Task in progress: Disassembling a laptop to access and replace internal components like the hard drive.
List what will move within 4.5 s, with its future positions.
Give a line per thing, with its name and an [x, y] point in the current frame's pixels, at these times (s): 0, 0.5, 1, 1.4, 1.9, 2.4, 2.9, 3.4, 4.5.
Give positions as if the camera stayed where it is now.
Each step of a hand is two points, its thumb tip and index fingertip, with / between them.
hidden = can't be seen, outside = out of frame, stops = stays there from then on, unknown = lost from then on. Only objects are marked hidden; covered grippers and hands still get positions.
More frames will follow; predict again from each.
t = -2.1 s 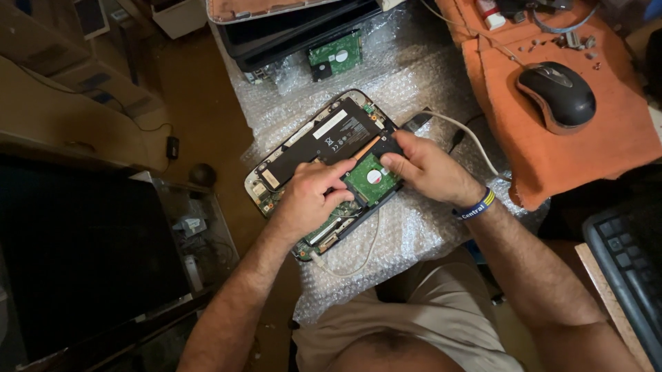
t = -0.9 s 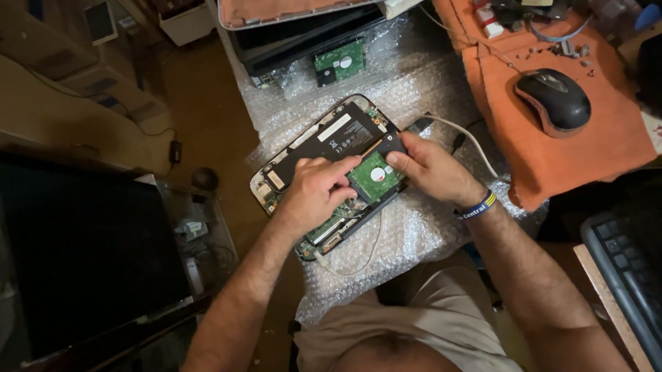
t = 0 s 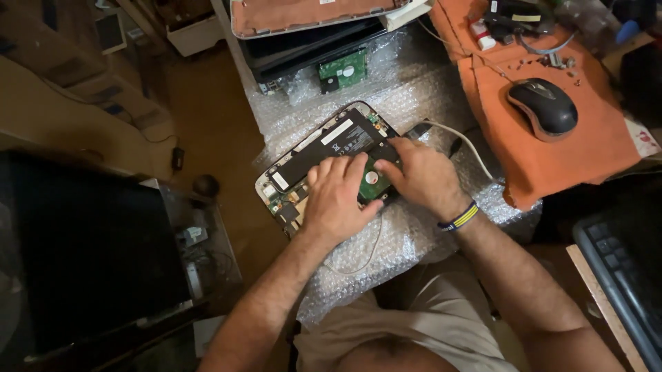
hard drive with green circuit board: [376, 176] [378, 172] [380, 171] [385, 168] [392, 163] [398, 167] hidden hidden [375, 174]
left hand: [380, 207]/[366, 156] [376, 202]/[365, 161] [376, 199]/[370, 169] [383, 197]/[381, 178] [387, 195]/[394, 185] [395, 190]/[402, 180] [397, 185]/[408, 170] [401, 181]/[410, 175] [288, 50]/[271, 5]
right hand: [377, 163]/[387, 143] [406, 174]/[403, 161] [403, 173]/[407, 163] [402, 175]/[408, 167] [411, 188]/[405, 175] [418, 191]/[412, 168] [419, 190]/[423, 170] [420, 190]/[424, 173] [430, 192]/[436, 170]

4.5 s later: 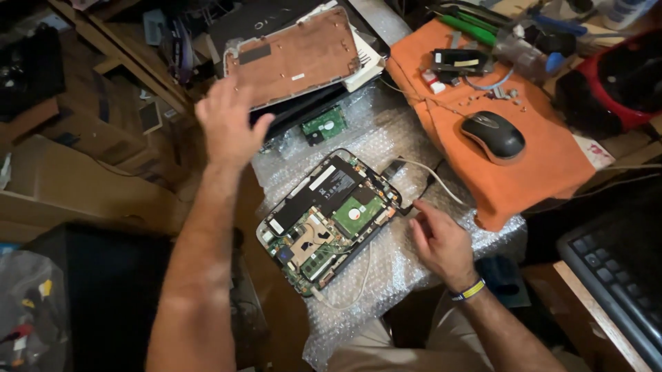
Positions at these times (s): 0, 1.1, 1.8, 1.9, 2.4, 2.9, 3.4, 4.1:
light gray laptop bottom cover: [293, 60] [234, 134] [315, 220] [326, 214] [338, 198] [341, 208] stops
left hand: [272, 117]/[252, 87] [110, 203]/[98, 191] [270, 216]/[265, 193] [284, 206]/[275, 184] [300, 193]/[291, 171] [305, 206]/[295, 184] [307, 206]/[297, 186] [308, 211]/[294, 195]
right hand: [411, 222]/[413, 201] [420, 229]/[412, 220] [370, 287]/[361, 248] [369, 278]/[361, 243] [373, 247]/[367, 225] [369, 255]/[368, 236] [368, 245]/[371, 234] [351, 250]/[357, 234]

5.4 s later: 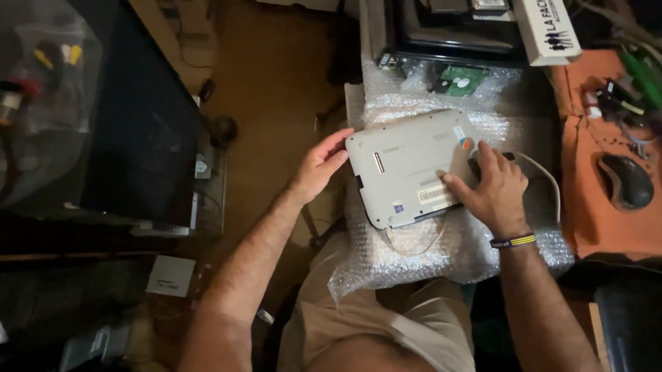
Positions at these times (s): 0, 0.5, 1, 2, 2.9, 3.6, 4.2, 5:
light gray laptop bottom cover: [412, 167] [413, 167] [402, 170] [427, 170] [439, 167] [430, 168] [430, 172] [437, 170]
left hand: [346, 153]/[350, 129] [362, 144]/[356, 129] [362, 142]/[356, 130] [480, 187]/[481, 153] [489, 196]/[496, 158] [482, 188]/[489, 153] [403, 164]/[394, 127] [436, 206]/[438, 153]
right hand: [444, 180]/[483, 143] [438, 169]/[471, 142] [441, 115]/[453, 111] [494, 217]/[502, 201] [487, 188]/[490, 177] [473, 184]/[479, 177] [473, 208]/[479, 195] [487, 206]/[484, 196]

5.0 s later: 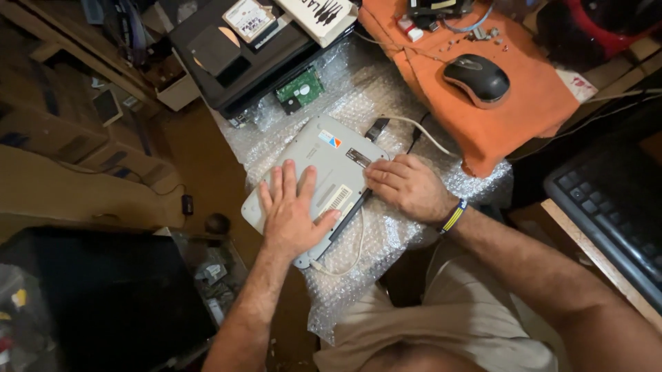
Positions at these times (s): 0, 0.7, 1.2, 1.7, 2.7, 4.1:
small dark gray laptop: [323, 202] [323, 202] [323, 202] [323, 202] [314, 201] [356, 255]
left hand: [338, 216]/[312, 169] [339, 216]/[312, 168] [345, 219]/[318, 168] [345, 221]/[317, 172] [254, 205]/[259, 211] [310, 317]/[306, 324]
right hand: [370, 191]/[366, 182] [387, 179]/[379, 166] [386, 180]/[377, 167] [306, 170]/[300, 130] [301, 124]/[322, 114] [478, 199]/[440, 220]

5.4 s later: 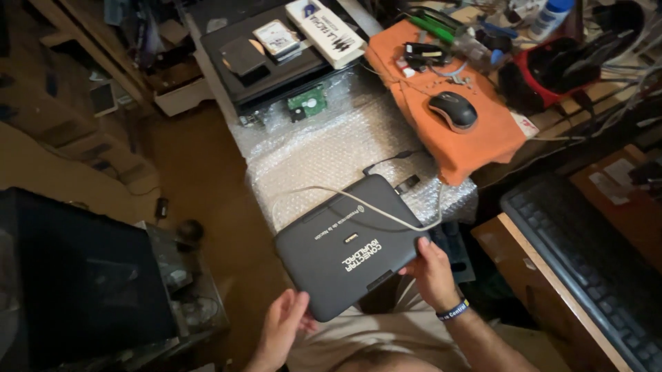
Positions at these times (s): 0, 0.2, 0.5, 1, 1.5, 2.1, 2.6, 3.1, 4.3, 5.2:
small dark gray laptop: [350, 245] [355, 243] [346, 205] [338, 204] stops
white cable: [362, 204] [362, 204] [362, 204] [364, 172] [374, 172] [374, 110] [383, 128] [298, 140] [315, 142] [315, 142]
left hand: [305, 295]/[294, 312] [313, 290]/[305, 306] [299, 251]/[300, 255] [299, 238]/[289, 254] [351, 182]/[355, 157] [349, 116]/[341, 122] [353, 126]/[346, 128] [352, 122]/[351, 125] [315, 277]/[299, 250] [308, 269]/[270, 237]
right hand: [421, 240]/[406, 242] [425, 238]/[411, 245] [416, 206]/[400, 216] [398, 209]/[401, 230] [425, 205]/[425, 196] [403, 157]/[430, 129] [405, 146]/[427, 123] [414, 147]/[430, 125] [360, 248]/[351, 224] [352, 250]/[347, 244]

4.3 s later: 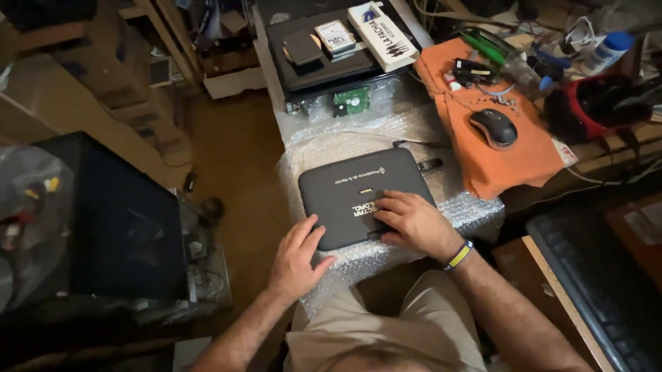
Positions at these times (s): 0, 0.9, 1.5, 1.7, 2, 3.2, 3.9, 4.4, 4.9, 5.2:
small dark gray laptop: [365, 198] [366, 197] [365, 200] [360, 186] [356, 173] [340, 166] [340, 166] [351, 166] stops
left hand: [333, 257]/[323, 228] [328, 249]/[300, 209] [331, 249]/[304, 206] [328, 250]/[318, 211] [327, 251]/[317, 211] [324, 247]/[315, 209] [333, 239]/[318, 202] [337, 234]/[300, 191] [331, 232]/[305, 192] [331, 230]/[307, 192]
right hand: [380, 239]/[376, 214] [375, 236]/[371, 230] [383, 168]/[371, 160] [359, 113]/[354, 101] [343, 83]/[341, 78] [397, 161]/[396, 162] [399, 168]/[399, 158] [416, 191]/[421, 175] stops

